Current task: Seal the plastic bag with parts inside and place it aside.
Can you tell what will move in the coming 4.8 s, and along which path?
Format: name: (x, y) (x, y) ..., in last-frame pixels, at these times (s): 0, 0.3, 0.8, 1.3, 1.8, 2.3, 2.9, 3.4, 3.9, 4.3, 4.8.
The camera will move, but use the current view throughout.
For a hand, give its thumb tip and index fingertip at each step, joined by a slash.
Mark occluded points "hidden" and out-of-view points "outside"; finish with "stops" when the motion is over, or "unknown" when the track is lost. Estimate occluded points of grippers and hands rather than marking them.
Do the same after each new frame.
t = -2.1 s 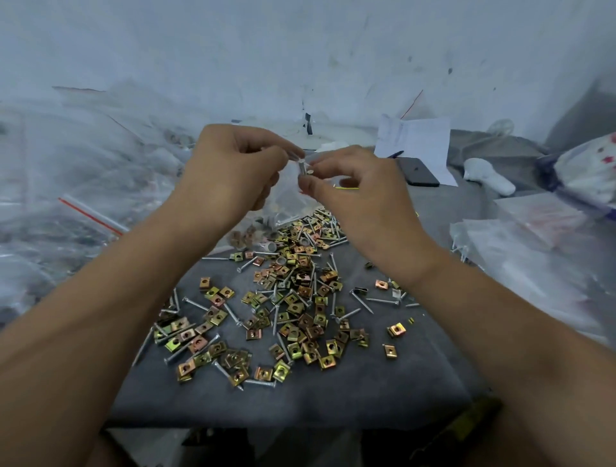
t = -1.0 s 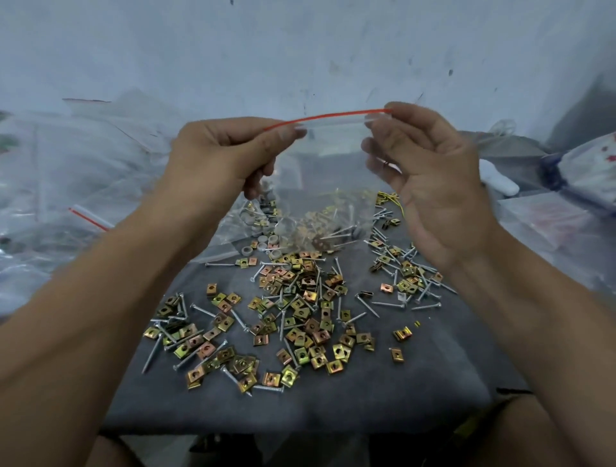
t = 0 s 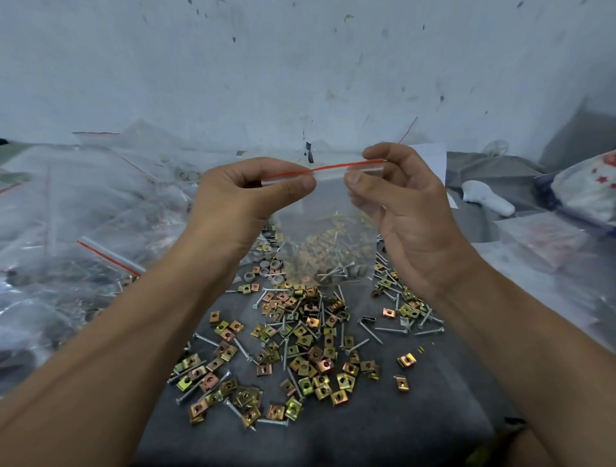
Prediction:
clear zip bag with thick red stripe: (323, 226) (318, 231) (318, 231) (316, 230) (327, 232) (323, 238) (322, 238) (321, 241) (322, 244) (327, 239) (333, 233)
left hand: (306, 185)/(303, 176) (309, 185)/(304, 180) (309, 187)/(304, 183) (303, 184)/(297, 189) (297, 176)/(292, 178) (319, 185)/(313, 187) (322, 194)/(322, 193) (324, 194)/(322, 190) (316, 189)/(319, 185) (296, 182)/(315, 191) (305, 173)/(303, 180)
right hand: (351, 182)/(365, 158) (357, 181)/(363, 157) (350, 185)/(374, 171) (349, 189)/(365, 168) (361, 183)/(380, 163) (337, 196)/(353, 174) (333, 201)/(372, 178) (343, 199)/(371, 176) (336, 196)/(374, 174) (375, 190)/(418, 168) (376, 187)/(402, 171)

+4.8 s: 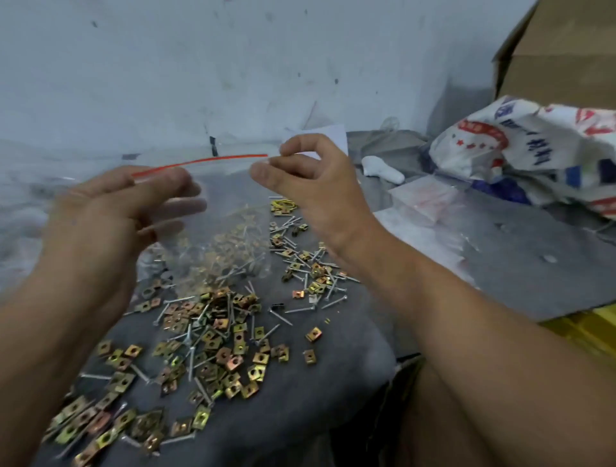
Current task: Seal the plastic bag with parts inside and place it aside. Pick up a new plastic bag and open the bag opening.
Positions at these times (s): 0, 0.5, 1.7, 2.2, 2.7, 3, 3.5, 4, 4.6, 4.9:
clear zip bag with thick red stripe: (214, 229) (228, 193) (148, 200) (148, 200) (148, 200) (148, 200) hidden hidden hidden hidden
clear zip bag with thin red stripe: hidden hidden (420, 252) (380, 208) (264, 196) (211, 197) (212, 232) (238, 226) (235, 237) (223, 225)
left hand: (175, 171)/(181, 177) (142, 169)/(181, 179) (163, 224)/(188, 248) (194, 198)/(225, 212) (250, 214)/(260, 220) (224, 200)/(220, 210) (226, 229)/(194, 234) (211, 203)/(213, 203) (220, 196)/(221, 212) (190, 186)/(202, 194)
right hand: (257, 175)/(283, 156) (280, 190)/(275, 199) (403, 261)/(430, 249) (384, 178)/(384, 195) (280, 162)/(278, 180) (222, 210)/(233, 192) (236, 220)/(227, 216) (236, 198)/(238, 191) (237, 193)/(245, 189) (249, 217)/(239, 181)

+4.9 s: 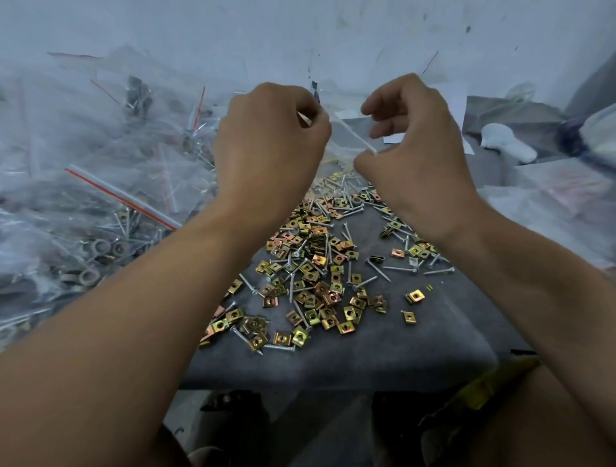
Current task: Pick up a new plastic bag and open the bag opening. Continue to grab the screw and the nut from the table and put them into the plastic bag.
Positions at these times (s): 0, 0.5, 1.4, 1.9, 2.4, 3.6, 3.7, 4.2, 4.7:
clear zip bag with thin red stripe: (339, 159) (323, 154) (292, 157) (297, 161) (297, 162) (306, 163) (314, 166) (315, 173) (313, 178)
bunch of silver screws: hidden hidden hidden hidden (363, 208) (368, 166) (372, 138) (326, 139) (328, 161)
left hand: (319, 108)/(325, 121) (298, 120)/(302, 134) (269, 124)/(278, 137) (277, 129)/(281, 144) (277, 128)/(282, 141) (285, 133)/(289, 146) (295, 135)/(299, 150) (307, 149)/(309, 160) (311, 144)/(314, 153)
right hand: (367, 155)/(368, 111) (363, 102)/(375, 111) (362, 212)/(359, 204) (356, 210)/(350, 204) (367, 211)/(364, 201) (369, 176)/(371, 181) (373, 145)/(376, 142) (335, 148)/(336, 145) (335, 159)/(338, 156)

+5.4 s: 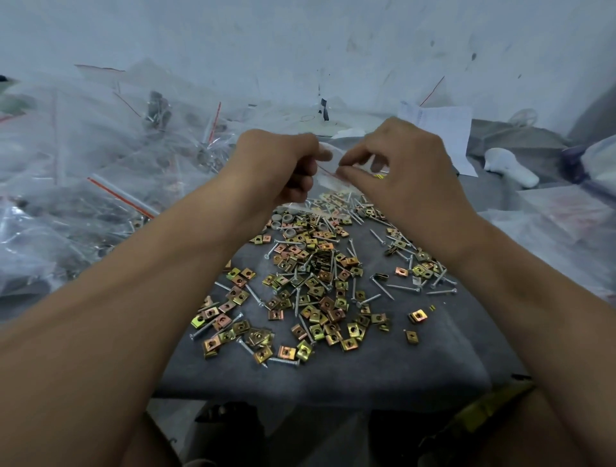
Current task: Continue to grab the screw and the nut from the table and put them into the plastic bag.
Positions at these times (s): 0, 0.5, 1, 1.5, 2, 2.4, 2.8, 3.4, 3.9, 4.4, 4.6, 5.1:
clear zip bag with thin red stripe: (322, 193) (323, 189) (318, 181) (295, 177) (297, 180) (297, 183) (298, 184) (317, 176) (332, 185) (289, 175) (288, 170) (298, 182)
bunch of silver screws: (329, 205) (323, 223) (326, 230) hidden hidden hidden hidden hidden hidden hidden hidden hidden
bunch of silver screws: hidden hidden hidden hidden hidden (360, 217) (359, 218) (377, 130) (344, 166) hidden hidden hidden
left hand: (316, 152)/(324, 162) (303, 146)/(306, 155) (298, 124)/(311, 142) (275, 129)/(288, 146) (277, 131)/(292, 149) (275, 136)/(290, 152) (276, 136)/(291, 152) (299, 131)/(299, 157) (333, 137)/(337, 158) (274, 109)/(275, 136) (271, 112)/(291, 124) (276, 123)/(294, 139)
right hand: (340, 166)/(343, 162) (357, 164)/(354, 162) (382, 124)/(375, 117) (374, 233)/(389, 238) (351, 210)/(359, 217) (372, 216)/(363, 213) (368, 220)/(366, 212) (382, 140)/(409, 127) (343, 166)/(355, 154) (360, 200)/(354, 198) (347, 225)/(340, 214) (344, 220)/(346, 216)

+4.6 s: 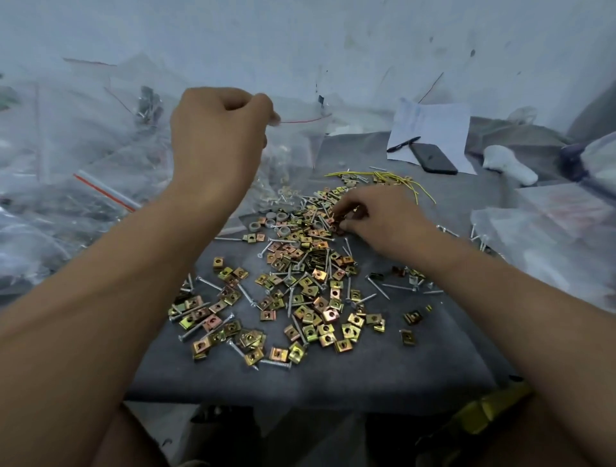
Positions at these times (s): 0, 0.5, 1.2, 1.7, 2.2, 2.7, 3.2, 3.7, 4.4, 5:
clear zip bag with thin red stripe: (281, 166) (291, 178) (290, 179) (290, 179) (306, 174) (315, 173) (318, 187) (301, 180) (261, 171) (262, 172)
bunch of brass clip nuts: hidden hidden hidden (334, 220) (375, 132) (334, 143) (337, 164) hidden hidden hidden
bunch of brass clip nuts: hidden hidden hidden hidden hidden hidden hidden hidden (298, 235) (327, 180)
left hand: (262, 106)/(283, 119) (268, 118)/(287, 134) (266, 119)/(286, 134) (266, 122)/(285, 133) (288, 122)/(303, 143) (313, 122)/(321, 148) (326, 138)/(330, 153) (278, 116)/(292, 136) (242, 111)/(262, 123) (241, 111)/(263, 122)
right hand: (343, 223)/(335, 212) (340, 218)/(342, 214) (338, 213)/(347, 215) (335, 221)/(338, 214) (381, 139)/(374, 138) (343, 154)/(345, 140) (340, 145)/(337, 145) (343, 142)/(333, 111) (299, 235)/(304, 236) (336, 187)/(325, 186)

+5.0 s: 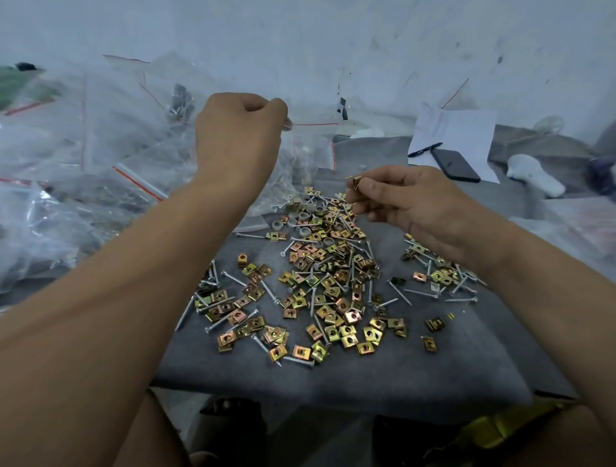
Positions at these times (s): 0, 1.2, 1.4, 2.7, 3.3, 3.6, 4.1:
clear zip bag with thin red stripe: (292, 171) (306, 181) (304, 180) (342, 180) (297, 150) (258, 151) (221, 127)
bunch of brass clip nuts: hidden hidden hidden hidden (301, 188) (270, 183) (218, 175)
bunch of brass clip nuts: (354, 182) (340, 229) (342, 222) (360, 155) (307, 185) (277, 181) (228, 176)
left hand: (275, 111)/(296, 123) (290, 125)/(306, 138) (288, 124)/(306, 137) (343, 131)/(351, 152) (273, 98)/(295, 106) (231, 74)/(251, 87) (170, 58)/(185, 89)
right hand: (364, 189)/(351, 188) (343, 227)/(336, 223) (347, 224)/(343, 220) (358, 155)/(357, 146) (429, 118)/(418, 122) (418, 177)/(412, 188) (314, 201)/(310, 196)

